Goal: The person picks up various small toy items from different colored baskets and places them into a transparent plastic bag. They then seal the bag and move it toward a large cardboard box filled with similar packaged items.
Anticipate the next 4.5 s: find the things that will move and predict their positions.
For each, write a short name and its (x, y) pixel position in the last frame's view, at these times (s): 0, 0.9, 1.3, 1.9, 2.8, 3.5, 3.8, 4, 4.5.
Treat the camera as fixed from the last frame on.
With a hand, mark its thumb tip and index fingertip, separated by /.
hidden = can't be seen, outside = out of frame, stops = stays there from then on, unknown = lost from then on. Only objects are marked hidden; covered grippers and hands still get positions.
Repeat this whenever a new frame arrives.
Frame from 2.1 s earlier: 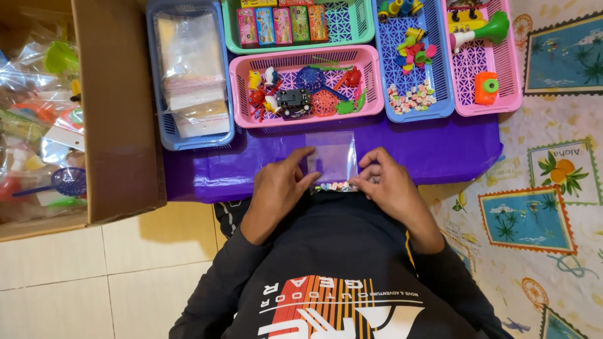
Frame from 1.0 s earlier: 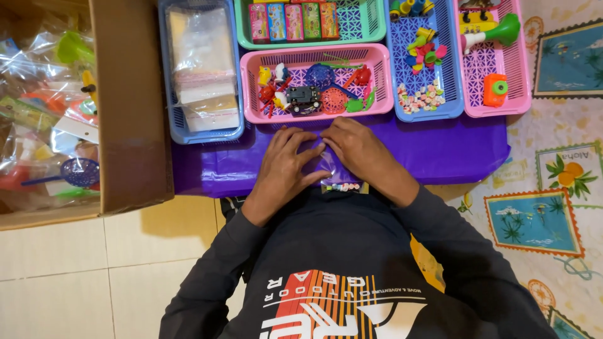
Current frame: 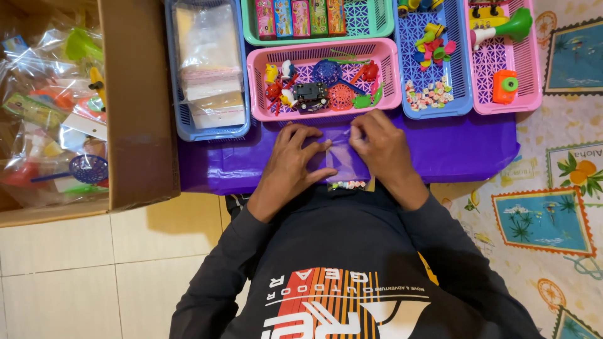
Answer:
thin clear adhesive backing strip: (341, 140) hidden hidden (355, 136) (414, 100) outside outside outside outside
right hand: (356, 126)/(353, 127) (358, 130)/(348, 124) (357, 128)/(356, 129) (374, 127)/(367, 125) (419, 99)/(427, 98) outside outside outside outside

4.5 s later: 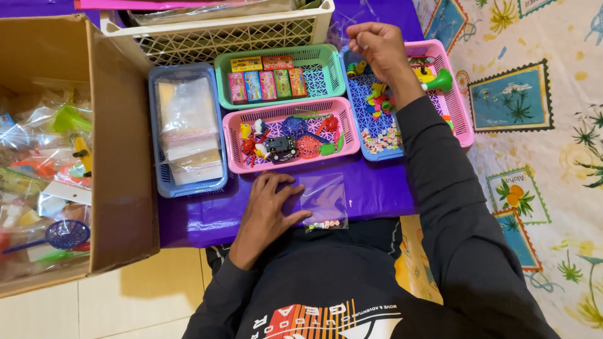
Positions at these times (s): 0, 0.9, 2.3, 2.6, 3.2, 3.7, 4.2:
thin clear adhesive backing strip: (345, 40) (338, 34) (338, 34) (346, 36) (363, 35) (353, 36) (356, 37)
right hand: (357, 39)/(348, 31) (345, 37)/(337, 27) (356, 33)/(343, 29) (364, 36)/(350, 28) (369, 31)/(367, 31) (356, 31)/(358, 34) (360, 36)/(358, 35)

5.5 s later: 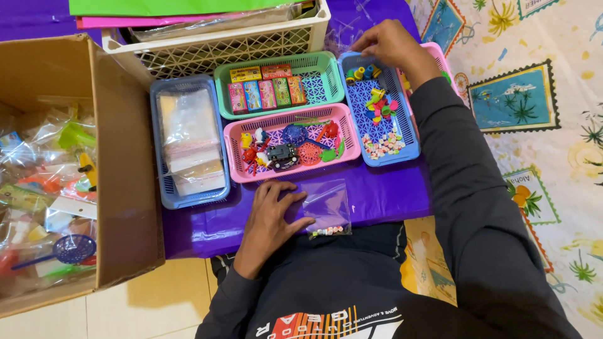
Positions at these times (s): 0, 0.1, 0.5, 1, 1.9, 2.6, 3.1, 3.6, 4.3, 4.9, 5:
left hand: (314, 220)/(303, 193) (314, 220)/(304, 193) (313, 220)/(303, 193) (313, 220)/(303, 193) (310, 212)/(303, 191) (312, 204)/(302, 184) (313, 204)/(303, 185) (312, 205)/(304, 191) (307, 202)/(306, 203) stops
right hand: (360, 55)/(354, 50) (359, 52)/(356, 50) (377, 31)/(366, 37) (362, 40)/(356, 29) unknown

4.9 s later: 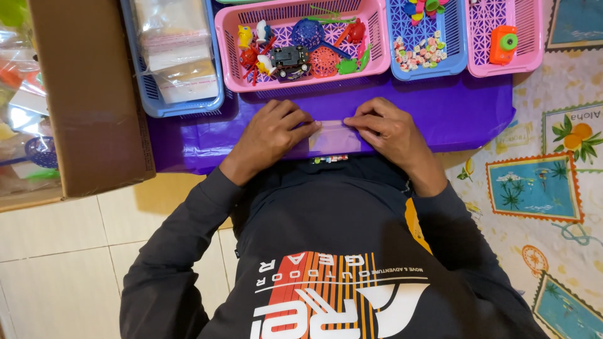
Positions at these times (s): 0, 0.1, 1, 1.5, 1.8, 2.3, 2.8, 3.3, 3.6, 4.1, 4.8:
small clear bag of colorful beads: (333, 140) (333, 140) (333, 139) (332, 139) (332, 139) (331, 143) (338, 141) (335, 141) (332, 139) (335, 142) (322, 117)
left hand: (313, 128)/(315, 128) (314, 127)/(314, 128) (314, 128)/(310, 129) (305, 141)/(309, 134) (302, 144)/(319, 128) (305, 146)/(323, 131) (305, 145)/(323, 130) (301, 142)/(318, 131) (301, 142)/(314, 134) (326, 138)/(323, 122) (313, 108)/(316, 114)
right hand: (357, 124)/(349, 122) (357, 125)/(349, 123) (353, 128)/(350, 128) (364, 133)/(349, 126) (369, 135)/(349, 128) (360, 136)/(332, 132) (384, 127)/(353, 119) (370, 132)/(348, 128) (351, 138)/(354, 126) (350, 126)/(355, 121) (340, 110)/(345, 86)

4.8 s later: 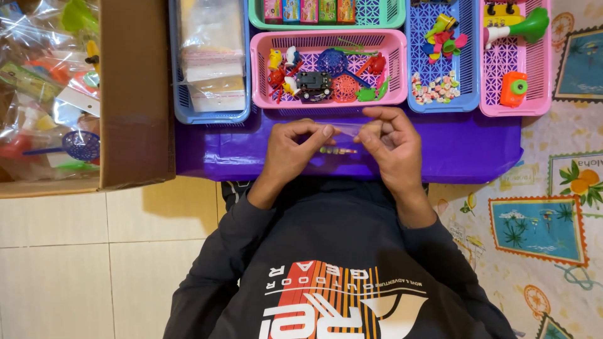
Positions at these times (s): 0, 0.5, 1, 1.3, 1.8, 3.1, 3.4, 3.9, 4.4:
small clear bag of colorful beads: (342, 139) (339, 144) (334, 143) (326, 143) (278, 136) hidden hidden hidden hidden
left hand: (335, 130)/(338, 136) (335, 135)/(335, 136) (333, 132)/(333, 133) (318, 126)/(320, 127) (275, 155)/(265, 135) (134, 155)/(113, 155) (128, 154)/(111, 163) (149, 146)/(147, 137) (211, 114)/(200, 101)
right hand: (359, 134)/(365, 113) (352, 136)/(354, 123) (350, 137)/(356, 111) (328, 156)/(328, 141) (287, 152)/(286, 137) (64, 16)/(61, 12) (72, 97)/(57, 58) (229, 99)/(225, 92) (222, 95)/(227, 93)

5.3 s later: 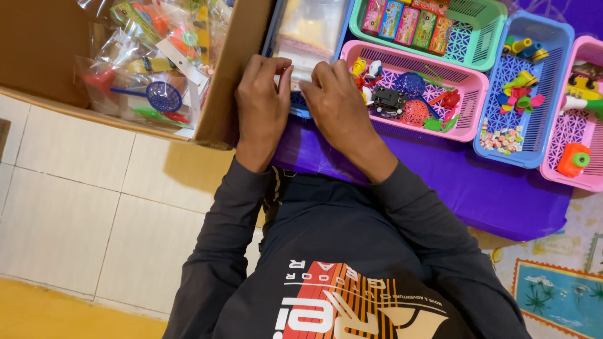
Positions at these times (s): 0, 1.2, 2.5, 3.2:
left hand: (288, 69)/(288, 65) (288, 75)/(292, 71) (286, 80)/(288, 79) (291, 83)/(291, 91)
right hand: (302, 84)/(311, 87) (307, 80)/(312, 81) (312, 89)/(312, 84) (323, 81)/(328, 68)

